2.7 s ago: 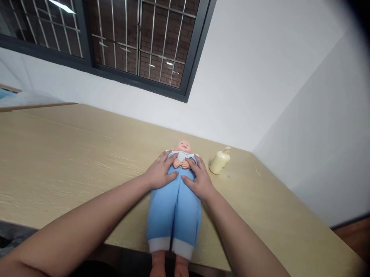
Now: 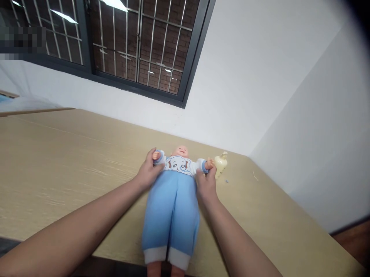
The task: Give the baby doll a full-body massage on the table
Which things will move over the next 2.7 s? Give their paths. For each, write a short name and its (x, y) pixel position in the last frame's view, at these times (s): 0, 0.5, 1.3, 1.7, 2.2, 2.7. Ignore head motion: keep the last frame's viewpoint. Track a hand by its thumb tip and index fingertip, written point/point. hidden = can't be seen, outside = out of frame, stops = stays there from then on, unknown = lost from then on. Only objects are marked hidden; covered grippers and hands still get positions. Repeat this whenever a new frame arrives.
baby doll in blue overalls: (176, 185) (176, 189) (177, 186) (177, 184) (178, 184) (184, 185)
left hand: (163, 164)/(156, 148) (178, 184)/(174, 157) unknown
right hand: (196, 172)/(206, 159) (179, 183)/(186, 163) unknown

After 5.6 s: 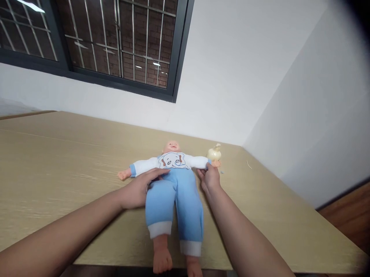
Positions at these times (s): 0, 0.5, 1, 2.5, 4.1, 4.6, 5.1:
left hand: (161, 196)/(169, 172) (164, 183)/(169, 174) (160, 194)/(170, 176) (157, 197)/(169, 183) (158, 198)/(172, 179) (164, 185)/(170, 175) (159, 202)/(173, 178)
right hand: (207, 163)/(208, 160) (177, 178)/(180, 159) (208, 159)/(210, 157) (207, 163)/(209, 160) (210, 164)/(207, 163) (179, 176)/(180, 160) (206, 160)/(209, 160)

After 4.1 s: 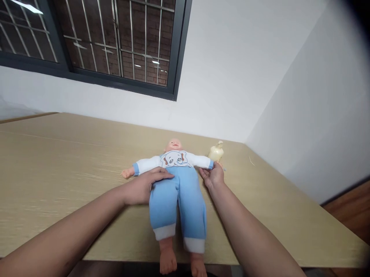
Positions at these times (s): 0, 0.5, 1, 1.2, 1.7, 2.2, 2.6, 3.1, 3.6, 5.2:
baby doll in blue overalls: (176, 179) (175, 178) (176, 179) (176, 179) (175, 178) (178, 178) (173, 173) (166, 172) (161, 174) (162, 175)
left hand: (162, 196)/(175, 177) (167, 183)/(173, 173) (163, 199)/(175, 176) (162, 195)/(173, 172) (166, 183)/(173, 174) (162, 189)/(174, 178) (154, 182)/(170, 168) (146, 169)/(154, 167) (155, 165)/(150, 157) unknown
right hand: (212, 161)/(209, 160) (181, 174)/(182, 158) (208, 158)/(211, 157) (208, 161)/(207, 160) (189, 167)/(188, 155) unknown

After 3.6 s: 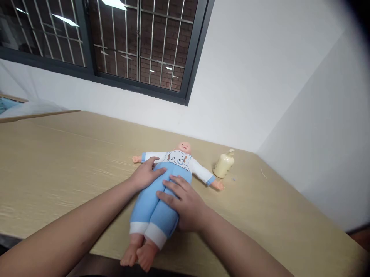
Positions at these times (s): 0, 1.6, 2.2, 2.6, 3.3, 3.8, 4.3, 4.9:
right hand: (172, 217)/(158, 194) (154, 236)/(146, 225) (175, 190)/(173, 183) (155, 239)/(154, 225) (174, 189)/(170, 181) (161, 216)/(158, 205) (158, 216)/(157, 206) (172, 192)/(170, 181)

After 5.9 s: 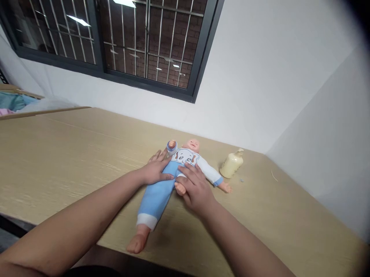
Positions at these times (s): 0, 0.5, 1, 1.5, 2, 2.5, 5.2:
baby doll in blue overalls: (177, 175) (176, 174) (175, 173) (176, 174) (176, 174) (177, 174) (154, 173)
right hand: (179, 186)/(176, 180) (163, 223)/(159, 212) (166, 208)/(160, 200) (177, 190)/(172, 182) (162, 225)/(155, 214) (175, 188)/(173, 183) (180, 190)/(170, 181)

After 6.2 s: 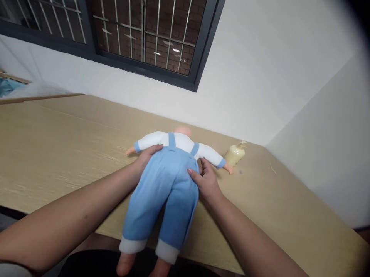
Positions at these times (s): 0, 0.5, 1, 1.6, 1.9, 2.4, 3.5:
baby doll in blue overalls: (171, 173) (177, 176) (179, 175) (182, 185) (182, 184) (183, 182) (184, 189)
left hand: (166, 144)/(173, 149) (175, 156)/(175, 158) (177, 165)/(175, 162) (182, 173)/(178, 178) (181, 174)/(181, 172) (186, 163)/(176, 169) (189, 167)/(187, 168)
right hand: (190, 169)/(200, 155) (189, 170)/(198, 158) (191, 174)/(188, 167) (187, 180)/(193, 188) (188, 176)/(189, 178) (195, 166)/(193, 171) (194, 170)/(191, 168)

